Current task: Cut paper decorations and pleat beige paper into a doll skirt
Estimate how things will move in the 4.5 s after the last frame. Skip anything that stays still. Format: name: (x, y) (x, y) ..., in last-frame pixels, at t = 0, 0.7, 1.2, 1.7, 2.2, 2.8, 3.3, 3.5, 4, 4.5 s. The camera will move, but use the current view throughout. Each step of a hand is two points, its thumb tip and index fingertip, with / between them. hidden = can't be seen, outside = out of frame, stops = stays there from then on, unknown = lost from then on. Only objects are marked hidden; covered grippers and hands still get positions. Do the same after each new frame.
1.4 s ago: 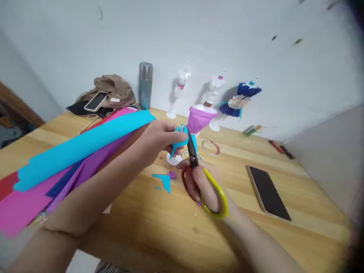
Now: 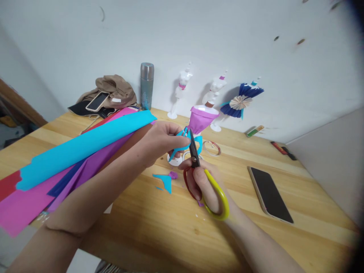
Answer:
scissors with yellow and red handles: (200, 174) (200, 174) (200, 174) (211, 167) (223, 165) (232, 158) (234, 155) (228, 157) (227, 158) (218, 167)
small turquoise paper cutout: (183, 142) (183, 142) (183, 142) (183, 141) (194, 160) (195, 161) (197, 153) (198, 155) (199, 155) (194, 140)
left hand: (189, 143)/(183, 147) (188, 143)/(184, 148) (189, 143)/(184, 147) (196, 146)/(186, 148) (195, 170)/(181, 170) (209, 154)/(193, 170) (197, 159)/(190, 162) (198, 162)/(193, 166) (203, 164)/(198, 166) (204, 148)/(193, 151)
right hand: (194, 165)/(180, 171) (193, 165)/(179, 171) (191, 165)/(179, 172) (191, 162)/(191, 159) (192, 162)/(202, 150) (204, 156)/(211, 145) (211, 155)/(213, 143) (202, 160)/(208, 145) (200, 161)/(205, 147) (208, 164)/(194, 157)

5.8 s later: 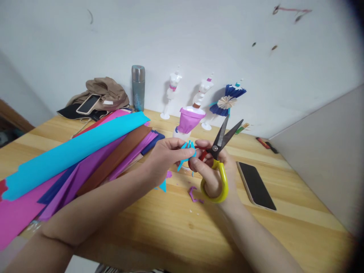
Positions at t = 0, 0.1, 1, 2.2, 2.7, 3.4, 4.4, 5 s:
scissors with yellow and red handles: (214, 157) (215, 157) (193, 168) (194, 170) (195, 171) (194, 170) (205, 163) (206, 161)
small turquoise paper cutout: (188, 150) (188, 150) (177, 147) (176, 149) (176, 148) (176, 148) (182, 151) (184, 158)
left hand: (197, 151)/(194, 155) (197, 151)/(194, 155) (185, 146)/(176, 150) (183, 148)/(177, 153) (184, 149)/(177, 153) (184, 148)/(177, 153) (189, 152)/(185, 153) (193, 154)/(188, 155)
right hand: (188, 157)/(194, 145) (188, 157)/(195, 145) (185, 167)/(173, 168) (178, 163)/(171, 165) (179, 163)/(171, 166) (180, 162)/(172, 166) (192, 159)/(184, 158) (187, 157)/(193, 164)

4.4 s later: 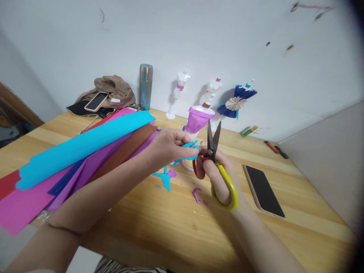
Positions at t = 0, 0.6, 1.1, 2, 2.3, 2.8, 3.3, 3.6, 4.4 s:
scissors with yellow and red handles: (214, 164) (215, 162) (209, 164) (208, 169) (208, 169) (211, 160) (179, 195) (163, 211) (158, 221)
small turquoise paper cutout: (190, 150) (192, 157) (193, 153) (185, 155) (184, 155) (180, 136) (191, 140) (190, 148) (195, 163)
left hand: (197, 152)/(194, 152) (201, 154)/(196, 154) (196, 148)/(193, 153) (187, 151)/(185, 154) (188, 151)/(184, 153) (187, 132)/(182, 136) (195, 136)/(192, 142) (195, 142)/(193, 149) (195, 153)/(200, 155)
right hand: (200, 158)/(192, 158) (195, 157)/(200, 164) (201, 160)/(196, 172) (194, 166)/(191, 170) (191, 166)/(192, 172) (196, 157)/(198, 168) unknown

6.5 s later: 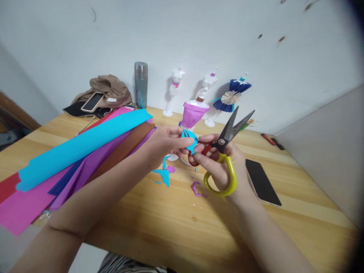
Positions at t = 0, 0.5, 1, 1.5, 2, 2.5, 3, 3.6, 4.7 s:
scissors with yellow and red handles: (219, 151) (219, 149) (230, 145) (229, 146) (231, 145) (230, 146) (233, 145) (233, 145) (221, 156)
small turquoise paper cutout: (189, 140) (191, 147) (200, 143) (199, 148) (203, 146) (201, 146) (200, 142) (200, 142) (193, 161)
left hand: (193, 141)/(193, 142) (195, 154)/(198, 137) (206, 133)/(197, 155) (197, 158)/(195, 159) (201, 160)/(203, 157) (197, 155)/(193, 154) (210, 159)/(204, 152) (204, 148)/(197, 152) (200, 162)/(187, 164)
right hand: (191, 153)/(202, 141) (194, 150)/(202, 140) (203, 144)/(210, 135) (205, 146)/(208, 136) (206, 144)/(212, 135) (203, 147)/(209, 136) (207, 144)/(215, 137) (207, 144)/(214, 137) (195, 162)/(200, 150)

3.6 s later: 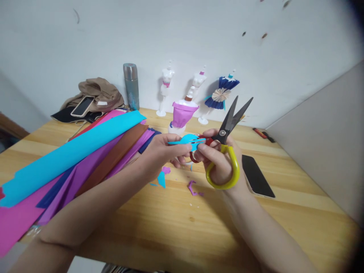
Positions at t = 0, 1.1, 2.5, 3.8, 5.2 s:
scissors with yellow and red handles: (222, 143) (211, 155) (219, 146) (200, 154) (211, 149)
small turquoise paper cutout: (190, 142) (184, 162) (189, 148) (178, 132) (186, 149)
left hand: (194, 148)/(188, 152) (191, 162)/(178, 165) (192, 138)/(191, 153) (180, 140)/(178, 147) (192, 159)/(189, 160)
right hand: (196, 144)/(204, 136) (187, 163)/(191, 150) (194, 147)/(199, 137) (183, 152)/(183, 149) (189, 149)/(191, 138)

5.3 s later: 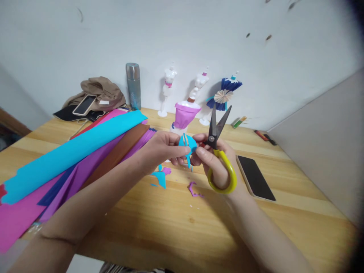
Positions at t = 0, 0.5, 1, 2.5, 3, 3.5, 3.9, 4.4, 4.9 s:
scissors with yellow and red handles: (214, 149) (193, 161) (209, 151) (216, 146) (220, 144) (221, 145) (214, 146) (210, 147) (192, 161)
small turquoise paper cutout: (187, 145) (179, 132) (181, 136) (194, 153) (196, 144) (195, 144) (191, 148) (185, 138) (179, 131)
left hand: (194, 154)/(189, 157) (187, 136)/(182, 143) (185, 140)/(185, 145) (202, 158)/(202, 169) (198, 147)/(193, 159) (197, 152)/(187, 156) (194, 153)/(186, 155) (190, 143)/(184, 150) (185, 135)/(179, 146)
right hand: (193, 149)/(193, 140) (173, 159)/(177, 152) (188, 151)/(190, 141) (195, 150)/(195, 138) (199, 147)/(201, 130) (197, 145)/(203, 135) (192, 150)/(196, 141) (191, 146)/(191, 141) (174, 158)/(175, 154)

